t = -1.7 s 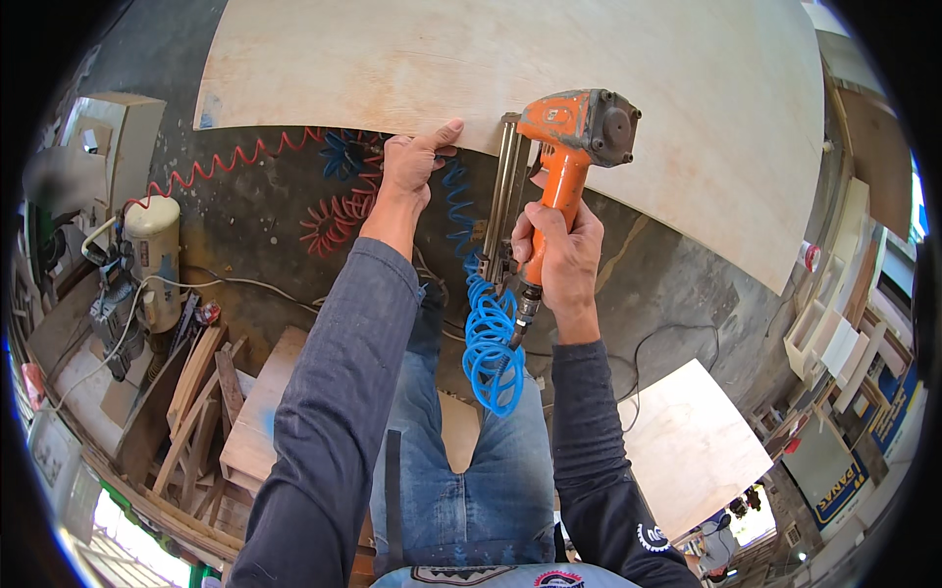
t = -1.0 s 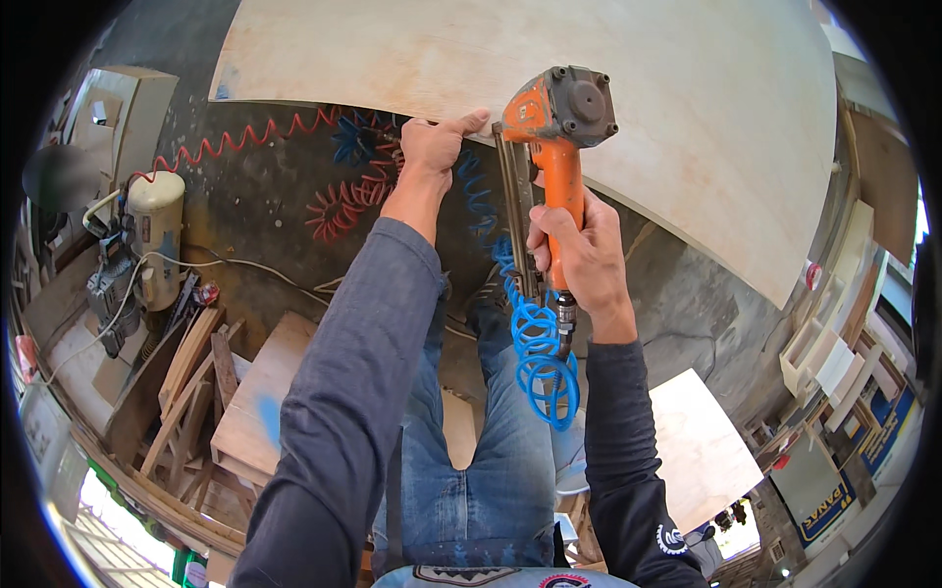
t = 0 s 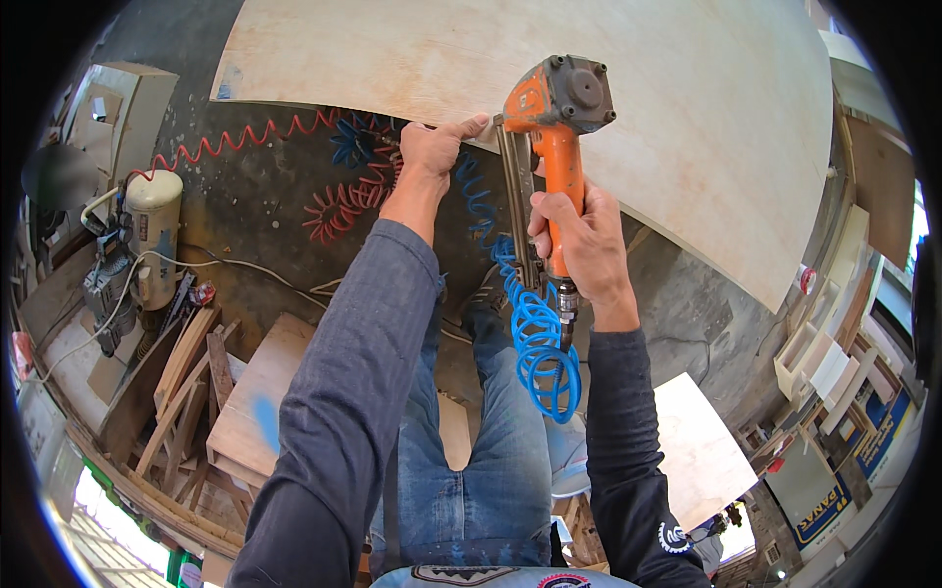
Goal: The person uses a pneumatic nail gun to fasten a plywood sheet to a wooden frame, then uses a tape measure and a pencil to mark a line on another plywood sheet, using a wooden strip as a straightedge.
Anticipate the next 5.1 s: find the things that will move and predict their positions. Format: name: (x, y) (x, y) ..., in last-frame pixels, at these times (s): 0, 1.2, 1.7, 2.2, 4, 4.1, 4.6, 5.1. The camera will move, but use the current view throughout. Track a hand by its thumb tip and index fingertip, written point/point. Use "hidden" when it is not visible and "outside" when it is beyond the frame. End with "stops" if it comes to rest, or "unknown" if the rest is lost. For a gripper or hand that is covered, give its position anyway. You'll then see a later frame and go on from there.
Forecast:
orange pneumatic nail gun with blue hose: (553, 150) (700, 181) (694, 177) (694, 177) hidden hidden hidden hidden
left hand: (485, 119)/(463, 123) (463, 133)/(463, 141) (451, 169)/(453, 182) (362, 325)/(326, 308) unknown
right hand: (540, 193)/(535, 194) (706, 196)/(695, 181) (686, 208)/(682, 212) (531, 287)/(532, 274) unknown

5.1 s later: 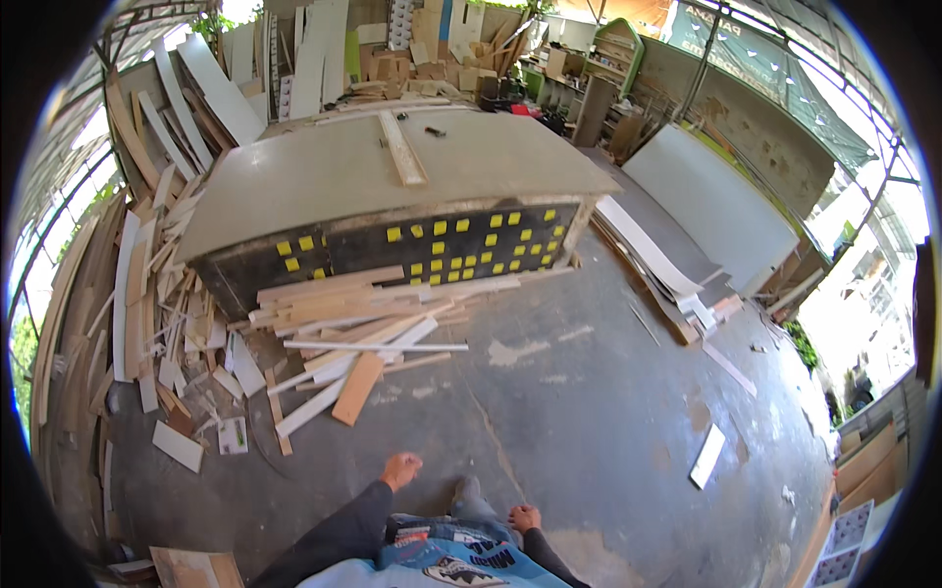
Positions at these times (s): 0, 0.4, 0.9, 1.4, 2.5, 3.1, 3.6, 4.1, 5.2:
black tape measure with yellow blade: hidden (409, 118) (409, 118) (409, 118) (417, 125) (432, 163) (459, 290) (505, 377) outside
left hand: (424, 463)/(423, 465) (376, 415)/(379, 419) (419, 217)/(414, 217) (430, 194)/(414, 187) (430, 194)/(417, 185) (437, 189)/(433, 185) (457, 311)/(441, 319) (482, 389)/(487, 400) outside
right hand: (516, 508)/(514, 511) (532, 366)/(530, 370) (480, 227)/(480, 230) (434, 167)/(435, 165) (414, 142)/(414, 138) (440, 175)/(438, 173) (461, 303)/(441, 312) (493, 378)/(481, 402) outside

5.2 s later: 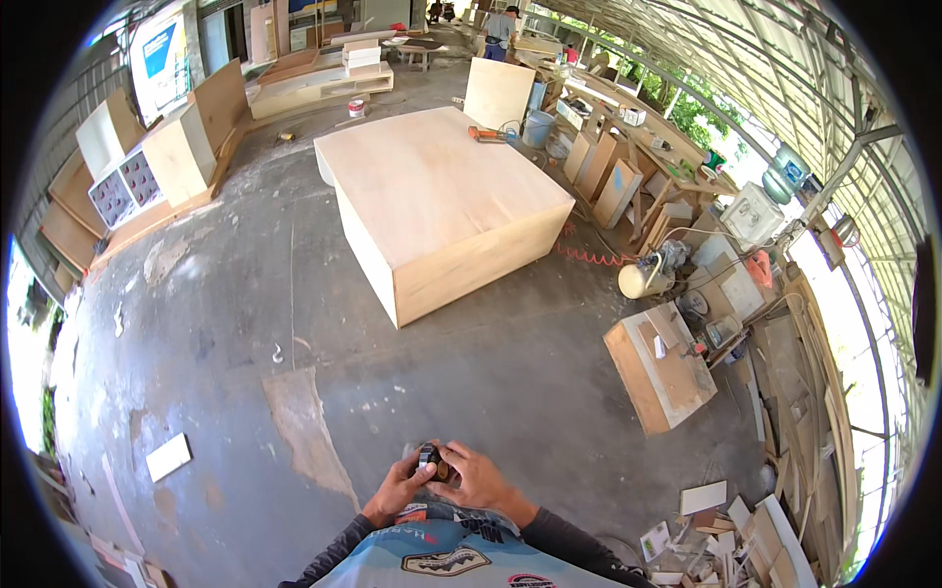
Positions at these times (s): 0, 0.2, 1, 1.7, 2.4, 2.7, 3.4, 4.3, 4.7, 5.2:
black tape measure with yellow blade: (431, 460) (401, 357) (392, 191) (334, 155) (333, 149) (325, 155) (307, 176) (372, 277) (460, 264) (527, 223)
left hand: (431, 467)/(439, 452) (407, 393)/(412, 379) (390, 248)/(391, 251) (338, 206)/(345, 209) (335, 189)/(336, 192) (325, 196)/(323, 199) (307, 207)/(309, 213) (364, 312)/(369, 317) (452, 303)/(455, 307) (517, 260)/(515, 263)
right hand: (432, 484)/(438, 446) (418, 391)/(425, 355) (455, 99)/(433, 94) (362, 146)/(358, 148) (339, 193)/(345, 197) (341, 194)/(344, 200) (317, 248)/(318, 257) (311, 376)/(314, 381) (430, 386)/(426, 391) (530, 358)/(521, 364)

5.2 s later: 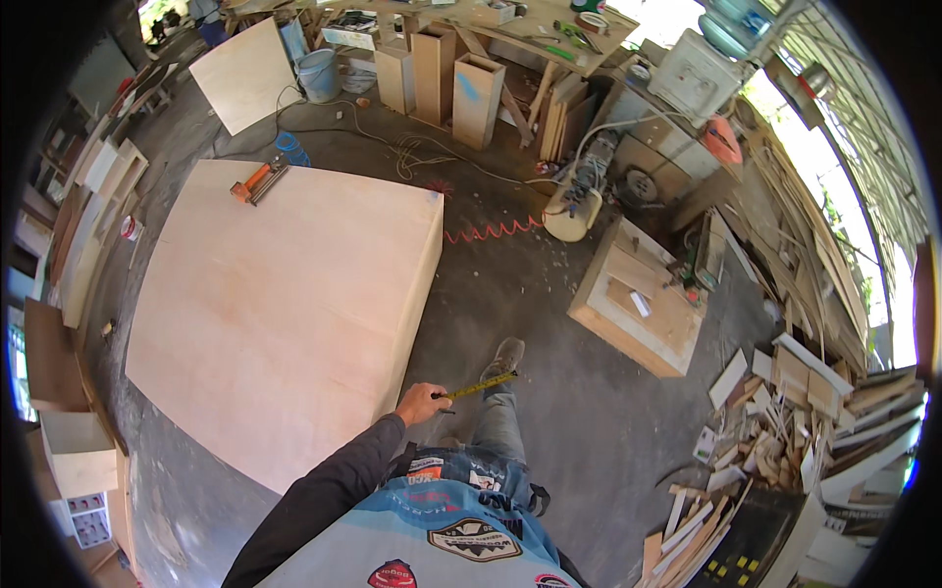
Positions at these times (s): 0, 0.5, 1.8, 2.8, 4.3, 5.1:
black tape measure with yellow blade: (437, 398) (413, 281) (318, 191) (327, 197) (335, 205) (326, 208)
blue pencil: hidden (534, 280) (473, 229) (481, 223) (480, 227) (480, 241)
left hand: (448, 402)/(444, 395) (424, 276)/(418, 284) (326, 191)/(321, 191) (328, 191)/(325, 185) (329, 192)/(328, 188) (329, 202)/(325, 199)
right hand: (539, 484)/(532, 488) (530, 283)/(533, 290) (457, 235)/(462, 238) (463, 231)/(470, 236) (465, 234)/(472, 239) (465, 246)/(471, 250)

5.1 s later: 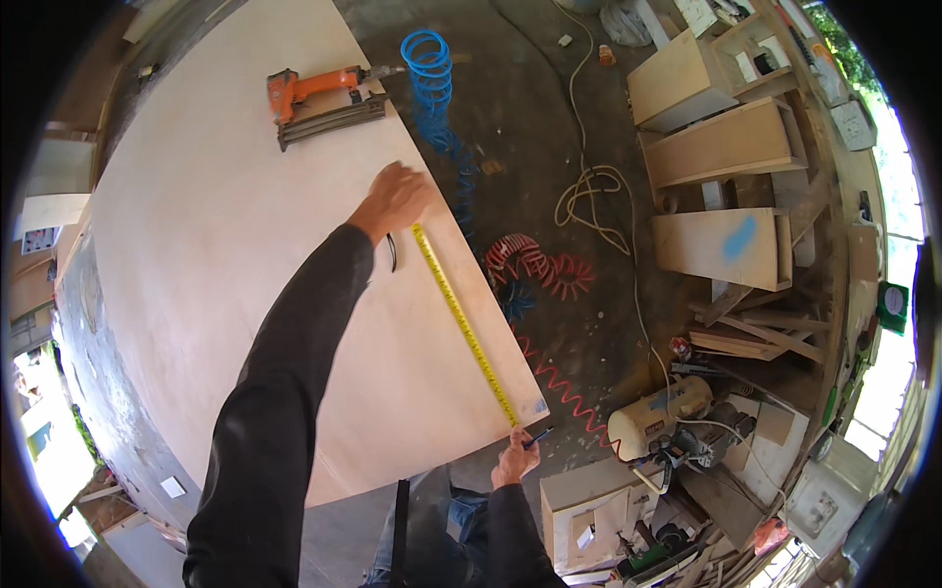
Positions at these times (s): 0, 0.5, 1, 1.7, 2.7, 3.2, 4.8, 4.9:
black tape measure with yellow blade: (409, 210) (243, 326) (212, 334) (161, 391) (142, 371) (149, 352) stops
blue pencil: (536, 438) (439, 468) (368, 493) (294, 512) (277, 529) (283, 537) (189, 442) (188, 441)
left hand: (416, 216)/(414, 205) (256, 319)/(244, 318) (224, 327)/(216, 321) (169, 383)/(163, 378) (151, 378)/(146, 366) (152, 364)/(149, 353) stops
right hand: (518, 426)/(519, 433) (416, 460)/(420, 463) (352, 485)/(354, 487) (278, 506)/(284, 508) (268, 519)/(272, 519) (276, 526)/(281, 524) (183, 428)/(181, 424) (182, 428)/(180, 424)

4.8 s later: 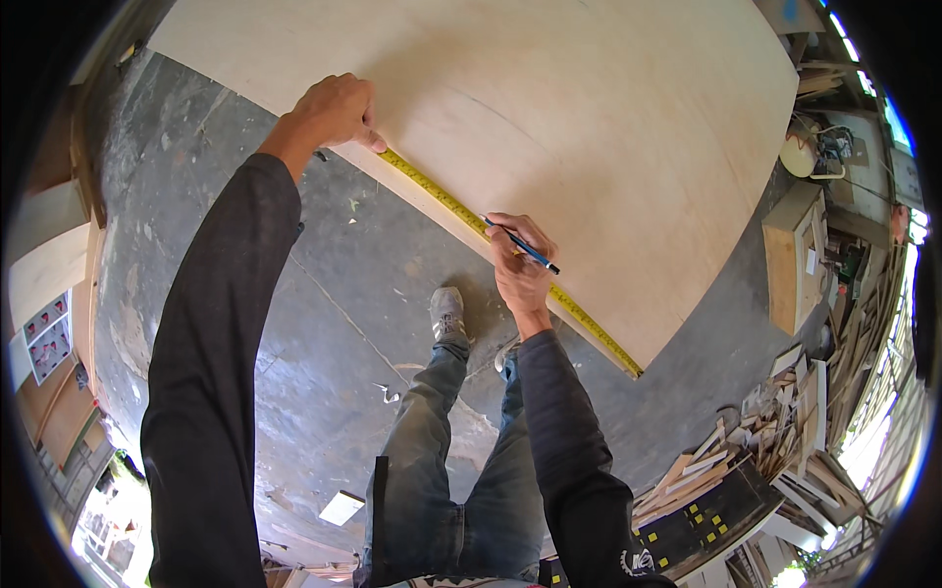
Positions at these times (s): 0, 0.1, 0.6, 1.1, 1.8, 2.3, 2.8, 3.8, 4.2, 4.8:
black tape measure with yellow blade: (361, 129) (361, 130) (362, 129) (362, 131) (361, 166) (446, 289) (471, 317) (646, 445) (659, 533) (610, 516)
blue pencil: (524, 247) (522, 247) (519, 248) (520, 248) (585, 312) (574, 482) (543, 487) (536, 533) (558, 550) (576, 569)
left hand: (374, 146)/(358, 126) (373, 144)/(359, 129) (373, 144)/(358, 128) (373, 147)/(358, 132) (368, 184)/(357, 171) (470, 301)/(456, 298) (518, 320)/(482, 318) (643, 449)/(637, 448) (655, 537)/(653, 533) (607, 516)/(606, 517)
right hand: (497, 229)/(494, 220) (494, 231)/(490, 221) (493, 230)/(489, 221) (494, 230)/(493, 219) (579, 285)/(571, 271) (586, 474)/(577, 463) (549, 488)/(534, 478) (539, 534)/(534, 527) (561, 552)/(557, 546) (577, 571)/(572, 568)

